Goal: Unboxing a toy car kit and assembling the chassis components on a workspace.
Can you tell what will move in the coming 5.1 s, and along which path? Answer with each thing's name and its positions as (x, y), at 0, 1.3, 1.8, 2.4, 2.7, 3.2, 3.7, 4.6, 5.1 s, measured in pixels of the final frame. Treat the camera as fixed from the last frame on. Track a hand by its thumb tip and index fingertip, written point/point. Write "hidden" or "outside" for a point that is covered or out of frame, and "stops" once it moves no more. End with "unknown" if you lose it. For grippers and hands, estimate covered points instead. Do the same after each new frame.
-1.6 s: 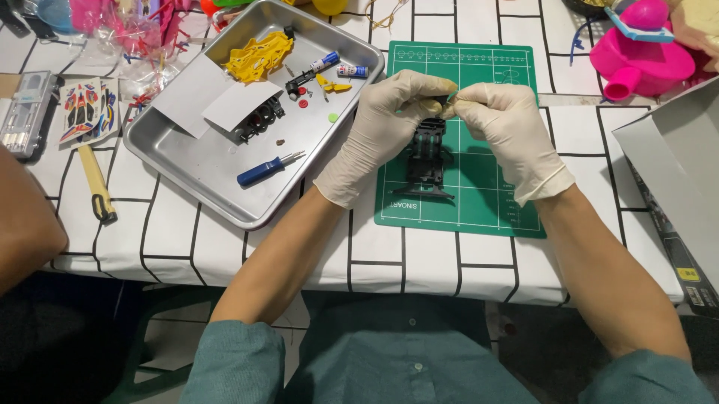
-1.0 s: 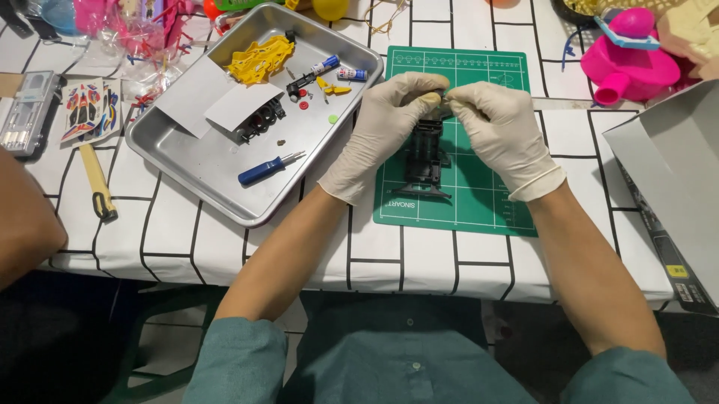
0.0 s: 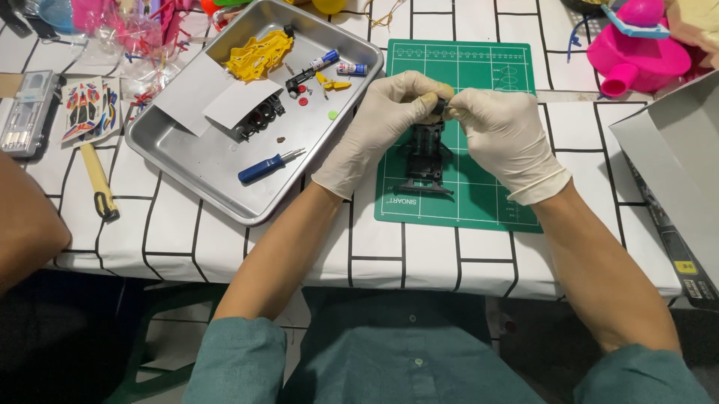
black wheel hub with metal axle: (440, 103) (445, 97) (445, 97) (444, 98) (445, 97) (497, 57) (486, 67) (455, 94) (454, 97)
black rubber tire: hidden hidden hidden hidden hidden hidden (397, 59) (448, 93) (449, 96)
left hand: (440, 96)/(447, 95) (454, 108)/(457, 87) (445, 95)/(445, 83) (437, 84)/(443, 69) (330, 99)/(333, 83) (260, 109)/(255, 105) (399, 73)/(416, 43) (445, 91)/(454, 74) (448, 95)/(455, 80)
right hand: (457, 105)/(453, 111) (459, 106)/(455, 110) (450, 105)/(440, 94) (451, 101)/(447, 96) (450, 103)/(449, 97) (498, 58)/(498, 60) (488, 69)/(487, 68) (462, 96)/(459, 91) (460, 100)/(456, 95)

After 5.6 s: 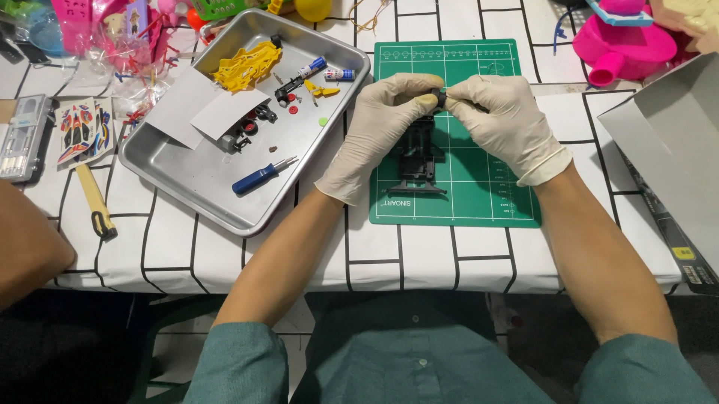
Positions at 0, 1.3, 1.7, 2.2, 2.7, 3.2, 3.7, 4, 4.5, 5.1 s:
left hand: (436, 99)/(441, 82) (432, 99)/(435, 90) (428, 104)/(436, 98) (442, 109)/(437, 78) (431, 100)/(429, 89) (437, 100)/(430, 96) (442, 99)/(434, 81) (432, 98)/(441, 88) (438, 98)/(440, 88) (436, 91)/(436, 93)

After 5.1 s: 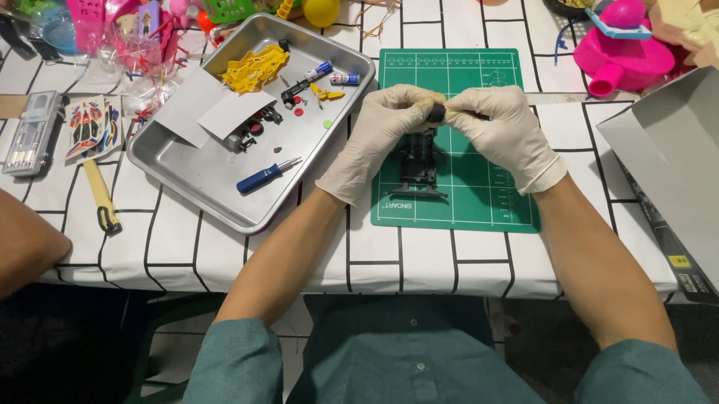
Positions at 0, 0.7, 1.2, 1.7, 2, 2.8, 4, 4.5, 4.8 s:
black wheel hub with metal axle: (437, 112) (442, 111) (439, 109) (439, 105) (438, 104) (441, 101) (445, 95) (444, 104) (446, 97)
black rubber tire: (436, 112) (441, 111) (438, 109) (438, 105) (437, 104) (441, 101) (445, 95) (444, 104) (446, 97)
left hand: (440, 96)/(440, 99) (443, 102)/(441, 100) (442, 100)/(440, 95) (451, 109)/(442, 89) (442, 95)/(444, 86) (436, 108)/(437, 87) (437, 106)/(438, 84) (436, 108)/(438, 94) (438, 106)/(438, 87)
right hand: (440, 110)/(438, 112) (441, 106)/(438, 108) (440, 106)/(438, 109) (448, 106)/(438, 107) (442, 101)/(442, 99) (435, 116)/(448, 92) (442, 102)/(449, 83) (444, 106)/(447, 92) (444, 104)/(449, 86)

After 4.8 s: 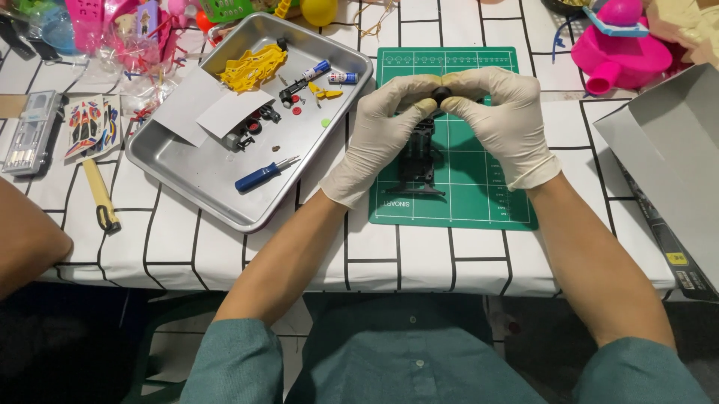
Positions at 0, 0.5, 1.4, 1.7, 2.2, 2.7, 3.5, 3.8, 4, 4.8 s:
black wheel hub with metal axle: (442, 94) (440, 99) (457, 121) (463, 127) (456, 122) (450, 125) (463, 103) (480, 102) (487, 114) (487, 114)
black rubber tire: (442, 94) (440, 99) (457, 122) (463, 129) (456, 123) (450, 125) (462, 104) (480, 102) (487, 114) (487, 114)
left hand: (435, 103)/(434, 84) (434, 106)/(435, 92) (451, 131)/(458, 109) (455, 135)/(464, 102) (455, 126)/(458, 92) (454, 138)/(460, 119) (446, 111)/(449, 82) (431, 102)/(437, 86) (424, 93)/(429, 86) (417, 86)/(422, 69)
right hand: (440, 101)/(445, 83) (438, 109)/(444, 90) (477, 72)/(478, 68) (480, 71)/(480, 68) (474, 77)/(478, 71) (473, 75)/(473, 75) (494, 55)/(495, 50) (494, 68)/(489, 68) (503, 76)/(492, 76) (509, 85)/(500, 82)

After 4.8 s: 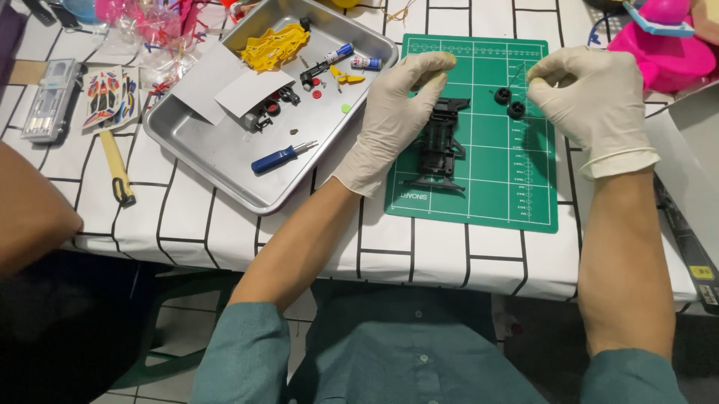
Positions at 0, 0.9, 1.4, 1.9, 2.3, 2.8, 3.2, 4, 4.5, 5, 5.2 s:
larger greyish-white paper sheet: (208, 84) (199, 56) (207, 67) stops
left hand: (445, 78)/(452, 60) (233, 83)/(254, 98) (256, 120)/(261, 113) (355, 86)/(347, 89) (455, 90)/(454, 87) (449, 100)/(445, 103) (435, 88)/(437, 85) (428, 128)/(430, 104) (428, 121)/(432, 108) stops
right hand: (539, 83)/(530, 79) (536, 58)/(522, 47) (539, 59)/(522, 50) (490, 73)/(484, 74) (468, 91)/(474, 89) (453, 98)/(456, 99) (455, 97)/(455, 94) (447, 117)/(447, 114) stops

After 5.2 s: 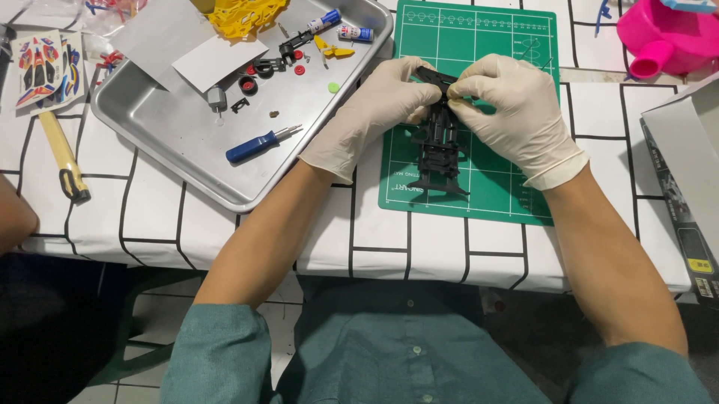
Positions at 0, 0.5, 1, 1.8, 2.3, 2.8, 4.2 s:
left hand: (432, 98)/(434, 84) (444, 96)/(439, 91) (434, 101)/(434, 76) (441, 82)/(429, 53) (240, 34)/(236, 32) (237, 64)/(247, 68) (451, 77)/(455, 82)
right hand: (451, 92)/(455, 93) (452, 94)/(454, 94) (453, 97)/(450, 89) (458, 95)/(455, 85) (459, 90)/(456, 81) (461, 89)/(457, 81) (465, 85)/(465, 73)

